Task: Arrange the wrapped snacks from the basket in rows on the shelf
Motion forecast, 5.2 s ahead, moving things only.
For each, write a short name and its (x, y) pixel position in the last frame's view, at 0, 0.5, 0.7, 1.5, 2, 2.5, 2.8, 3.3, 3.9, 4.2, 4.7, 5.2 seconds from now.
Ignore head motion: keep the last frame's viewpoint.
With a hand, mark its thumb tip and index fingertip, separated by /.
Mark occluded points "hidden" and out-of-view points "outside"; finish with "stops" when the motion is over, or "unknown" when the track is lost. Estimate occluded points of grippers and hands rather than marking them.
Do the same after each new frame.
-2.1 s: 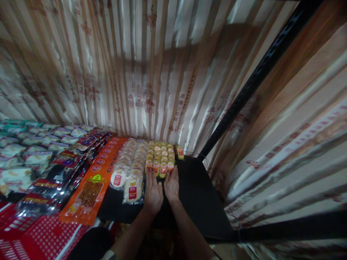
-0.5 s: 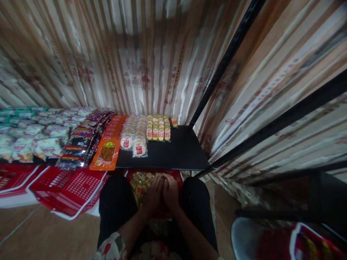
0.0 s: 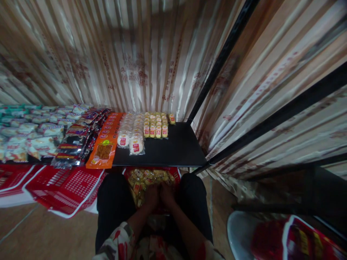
small yellow wrapped snack: hidden (154, 185) (153, 184) (154, 179) (158, 169) (156, 157) (156, 152) (153, 144) (150, 139) (148, 138) stops
left hand: (158, 188)/(160, 188) (149, 183)/(152, 184) (146, 184)/(150, 183) (150, 175)/(153, 176) (157, 172)/(157, 170) (154, 161)/(154, 157) (152, 156)/(153, 153) (150, 152)/(151, 147) (150, 145)/(150, 141) stops
right hand: (162, 189)/(158, 186) (162, 185)/(157, 182) (163, 184)/(158, 180) (158, 189)/(156, 176) (157, 177)/(160, 169) (159, 165)/(158, 159) (157, 158)/(156, 154) (154, 148)/(154, 144) (151, 141)/(150, 138) (151, 141)/(149, 137) (151, 141)/(150, 140) (151, 142)/(150, 140)

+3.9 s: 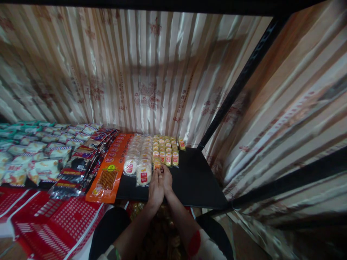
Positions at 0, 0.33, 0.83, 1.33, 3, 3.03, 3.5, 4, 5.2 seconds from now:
small yellow wrapped snack: hidden hidden hidden hidden hidden hidden (170, 239) (170, 225) (172, 190)
left hand: (160, 176)/(158, 170) (160, 174)/(159, 168) (162, 174)/(160, 168) (162, 175)/(160, 169) (169, 247)/(174, 243) (168, 247)/(173, 242) (166, 241)/(167, 234) (169, 235)/(168, 227) (168, 196)/(168, 192)
right hand: (160, 171)/(158, 166) (160, 170)/(158, 164) (159, 171)/(158, 168) (160, 171)/(158, 169) (173, 239)/(169, 237) (174, 239)/(169, 237) (175, 240)/(172, 229) (177, 236)/(173, 225) (176, 198)/(175, 193)

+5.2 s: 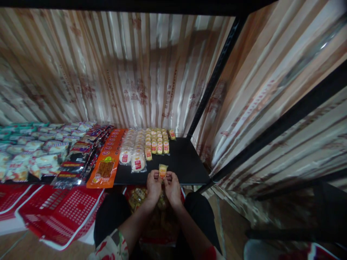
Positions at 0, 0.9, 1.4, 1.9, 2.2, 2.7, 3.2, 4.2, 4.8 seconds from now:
small yellow wrapped snack: (163, 172) (158, 156) (156, 154) stops
left hand: (160, 177)/(160, 174) (156, 163)/(158, 158) (155, 160)/(156, 155) unknown
right hand: (166, 178)/(166, 174) (160, 161)/(160, 158) (158, 158)/(159, 155) (158, 159)/(159, 154) (158, 158)/(158, 158) (158, 158)/(158, 156) (156, 157)/(159, 153) (156, 157)/(157, 156) (159, 164)/(160, 159)

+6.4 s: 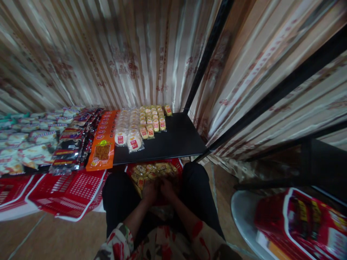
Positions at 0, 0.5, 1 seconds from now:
left hand: (157, 185)/(157, 185) (159, 183)/(160, 179) (160, 182)/(160, 175)
right hand: (164, 185)/(158, 179) (162, 178)/(161, 177) unknown

